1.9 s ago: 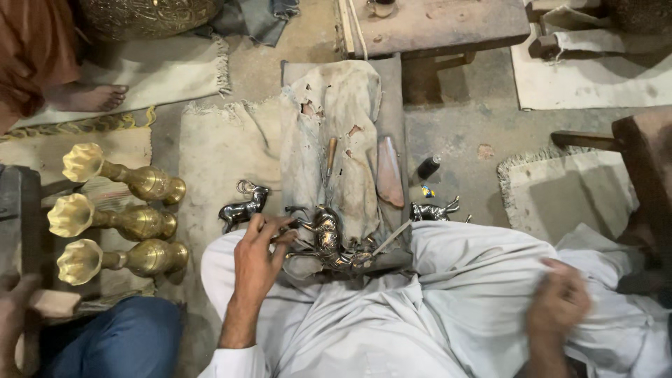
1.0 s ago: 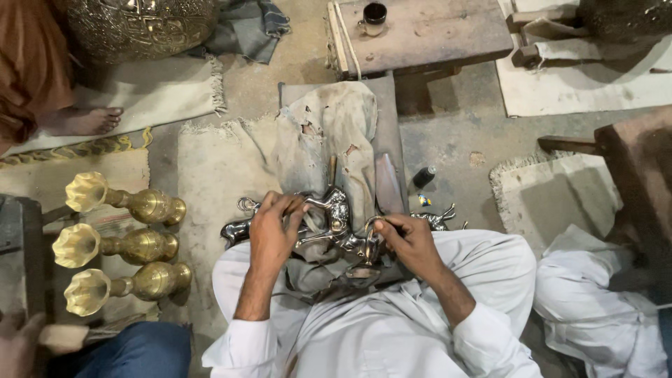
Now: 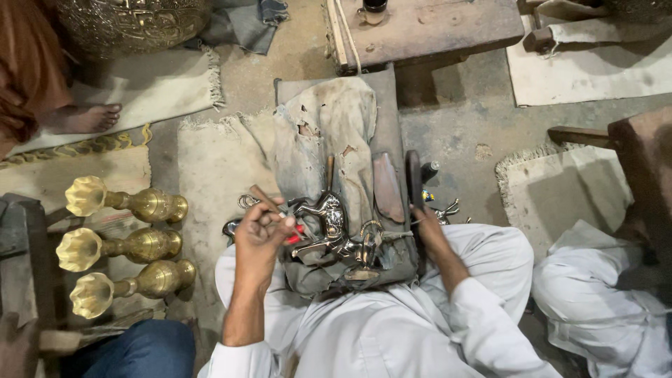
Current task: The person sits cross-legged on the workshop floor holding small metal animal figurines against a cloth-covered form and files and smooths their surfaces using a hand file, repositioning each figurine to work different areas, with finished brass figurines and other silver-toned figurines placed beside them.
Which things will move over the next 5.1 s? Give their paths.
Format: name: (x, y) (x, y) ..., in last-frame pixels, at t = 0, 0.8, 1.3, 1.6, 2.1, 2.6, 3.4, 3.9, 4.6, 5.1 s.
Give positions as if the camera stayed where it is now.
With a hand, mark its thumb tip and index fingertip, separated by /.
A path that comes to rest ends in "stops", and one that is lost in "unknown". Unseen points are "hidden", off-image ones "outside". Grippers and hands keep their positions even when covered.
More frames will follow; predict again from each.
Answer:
small brown chisel with red band: (273, 208) (329, 169) (336, 173) (332, 169) (349, 177) (357, 178) (324, 181) (327, 183) (345, 176) (332, 183)
long dark wooden mallet stick: (415, 192) (409, 128) (421, 119) (417, 108) (434, 129) (434, 132) (417, 108) (410, 102) (468, 152) (444, 145)
left hand: (292, 220)/(282, 201) (341, 181)/(327, 172) (346, 186)/(331, 178) (344, 182)/(329, 172) (353, 189)/(341, 175) (356, 195)/(351, 172) (340, 192)/(323, 187) (341, 194)/(324, 185) (349, 196)/(343, 175) (335, 195)/(327, 177)
right hand: (406, 202)/(405, 204) (409, 152)/(408, 126) (417, 129)/(401, 108) (418, 126)/(421, 101) (427, 142)/(412, 116) (434, 153)/(435, 131) (412, 119)/(398, 105) (409, 119)/(411, 91) (453, 166)/(443, 140) (438, 159)/(424, 136)

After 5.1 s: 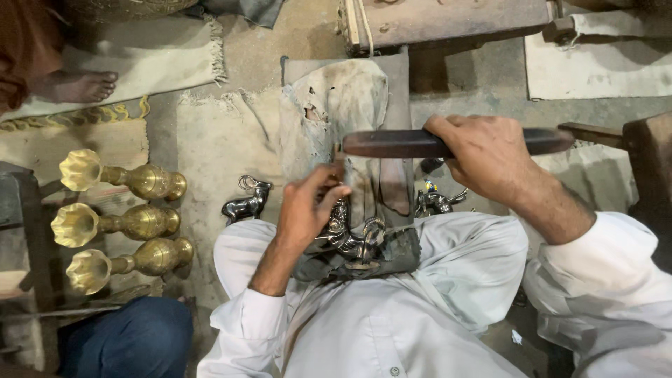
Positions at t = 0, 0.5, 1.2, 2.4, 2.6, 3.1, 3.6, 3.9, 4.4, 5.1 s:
small brown chisel with red band: (339, 174) (306, 212) (302, 229) (334, 207) (341, 208) (310, 221) (304, 228) (306, 228) (340, 207) (326, 212)
long dark wooden mallet stick: (458, 143) (432, 196) (348, 169) (442, 161) (448, 173) (425, 174) (369, 150) (372, 146) (437, 147) (469, 197)
left hand: (341, 186)/(334, 167) (323, 224)/(312, 211) (324, 232)/(307, 234) (340, 225)/(333, 202) (343, 225)/(339, 201) (328, 230)/(315, 221) (326, 231)/(310, 233) (330, 231)/(314, 232) (345, 225)/(338, 204) (338, 224)/(334, 208)
right hand: (450, 157)/(439, 132) (417, 207)/(408, 196) (360, 176)/(330, 159) (434, 175)/(408, 150) (438, 183)/(422, 154) (419, 191)/(396, 162) (349, 167)/(329, 154) (351, 168)/(330, 157) (434, 170)/(411, 140) (460, 211)/(443, 180)

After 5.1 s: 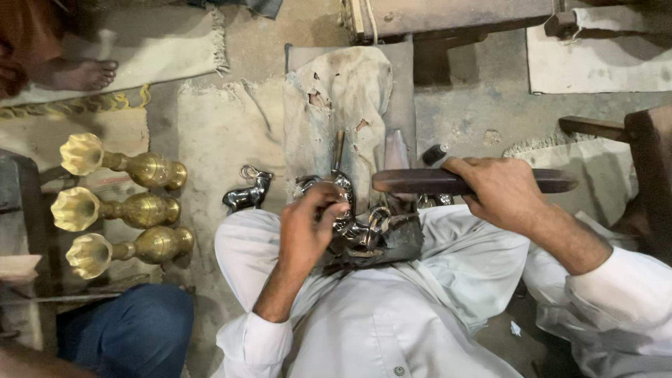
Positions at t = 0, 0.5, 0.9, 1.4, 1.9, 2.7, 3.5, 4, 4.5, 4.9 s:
small brown chisel with red band: (332, 195) (314, 213) (315, 215) (326, 202) (348, 188) (309, 199) (324, 191) (353, 192) (342, 193) (359, 202)
long dark wooden mallet stick: (475, 182) (376, 148) (390, 139) (430, 122) (460, 143) (451, 180) (422, 126) (456, 145) (462, 195) (461, 188)
left hand: (344, 208)/(340, 192) (334, 218)/(319, 221) (337, 217)/(323, 216) (344, 212)/(331, 204) (355, 207)/(347, 187) (327, 206)/(314, 196) (338, 206)/(328, 190) (352, 213)/(351, 188) (348, 211)/(349, 187) (353, 219)/(361, 195)
right hand: (465, 196)/(448, 165) (387, 161)/(366, 135) (377, 148)/(351, 134) (405, 137)/(377, 123) (453, 159)/(430, 132) (443, 198)/(441, 170) (415, 140)/(390, 121) (454, 177)/(446, 148) (453, 210)/(448, 182) (449, 205)/(458, 180)

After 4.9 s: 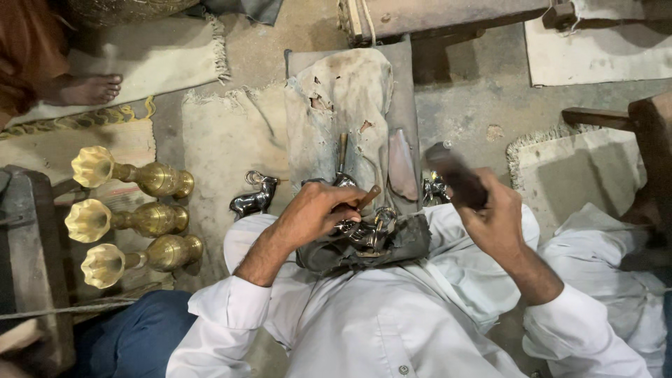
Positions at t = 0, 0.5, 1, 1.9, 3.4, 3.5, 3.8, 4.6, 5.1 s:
large silver horned animal figurine: (351, 219) (351, 219) (351, 219) (351, 219) (351, 219) (351, 219) (351, 219) (356, 221) (353, 192)
small brown chisel with red band: (364, 202) (369, 203) (370, 197) (330, 198) (365, 194) (366, 195) (373, 200) (329, 207) (327, 174)
long dark wooden mallet stick: (465, 184) (455, 201) (466, 196) (417, 124) (485, 179) (478, 170) (470, 190) (396, 206) (412, 176)
left hand: (359, 219)/(366, 195) (363, 218)/(370, 198) (359, 214)/(366, 194) (346, 210)/(333, 196) (364, 214)/(367, 191) (364, 213)/(365, 190) (366, 215)/(370, 193) (349, 210)/(338, 199) (349, 187)/(338, 170)
right hand: (455, 201)/(462, 176) (448, 211)/(451, 188) (466, 210)/(456, 180) (419, 142)/(393, 120) (474, 191)/(464, 162) (475, 184)/(472, 154) (472, 201)/(458, 170) (386, 223)/(398, 204) (397, 197)/(403, 180)

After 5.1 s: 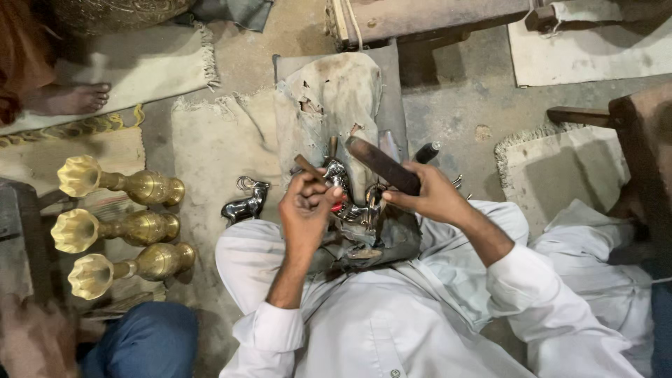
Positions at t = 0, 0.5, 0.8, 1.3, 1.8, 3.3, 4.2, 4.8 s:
small brown chisel with red band: (316, 177) (337, 200) (330, 206) (333, 193) (356, 182) (343, 182) (351, 187) (356, 189)
long dark wooden mallet stick: (401, 177) (428, 162) (440, 151) (427, 138) (464, 132) (449, 128) (452, 138) (459, 132)
left hand: (338, 189)/(327, 173) (341, 207)/(338, 195) (346, 209)/(334, 204) (345, 203)/(334, 190) (358, 202)/(355, 178) (354, 202)/(345, 185) (359, 206)/(350, 188) (362, 209)/(353, 190)
right hand: (387, 198)/(392, 181) (418, 172)/(413, 142) (412, 158)/(388, 136) (421, 157)/(395, 129) (457, 153)/(435, 123) (435, 138)/(411, 117) (441, 151)/(423, 128) (457, 152)/(443, 126)

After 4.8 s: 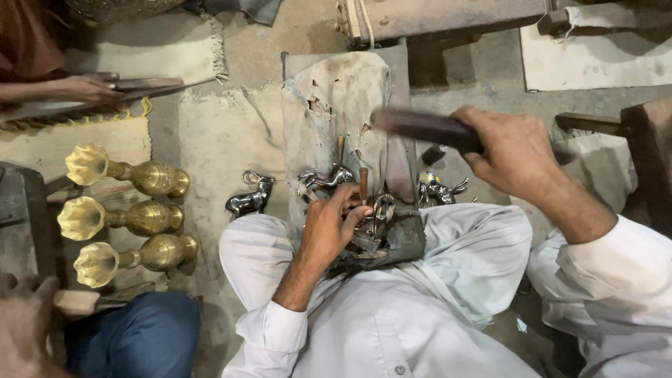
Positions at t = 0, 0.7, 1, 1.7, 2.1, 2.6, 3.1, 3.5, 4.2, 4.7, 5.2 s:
small brown chisel with red band: (363, 188) (336, 206) (347, 195) (379, 191) (384, 199) (385, 201) (389, 203) (390, 210) (352, 191) (357, 188) (383, 200)
long dark wooden mallet stick: (469, 135) (421, 153) (447, 135) (473, 177) (475, 201) (480, 197) (450, 224) (481, 218) (443, 208) (460, 159) (475, 184)
left hand: (368, 208)/(360, 189) (350, 211)/(337, 204) (357, 206)/(345, 192) (373, 211)/(377, 190) (373, 216)/(382, 195) (372, 218)/(382, 200) (377, 223)/(384, 203) (372, 223)/(384, 209) (362, 212)/(354, 194) (365, 212)/(355, 193) (375, 223)/(378, 202)
right hand: (466, 155)/(453, 129) (422, 163)/(402, 139) (429, 140)/(404, 127) (469, 185)/(460, 157) (473, 214)/(472, 185) (458, 213)/(471, 195) (448, 241)/(452, 218) (459, 227)/(471, 208) (444, 225)/(444, 198) (450, 172)/(433, 142) (480, 207)/(468, 177)

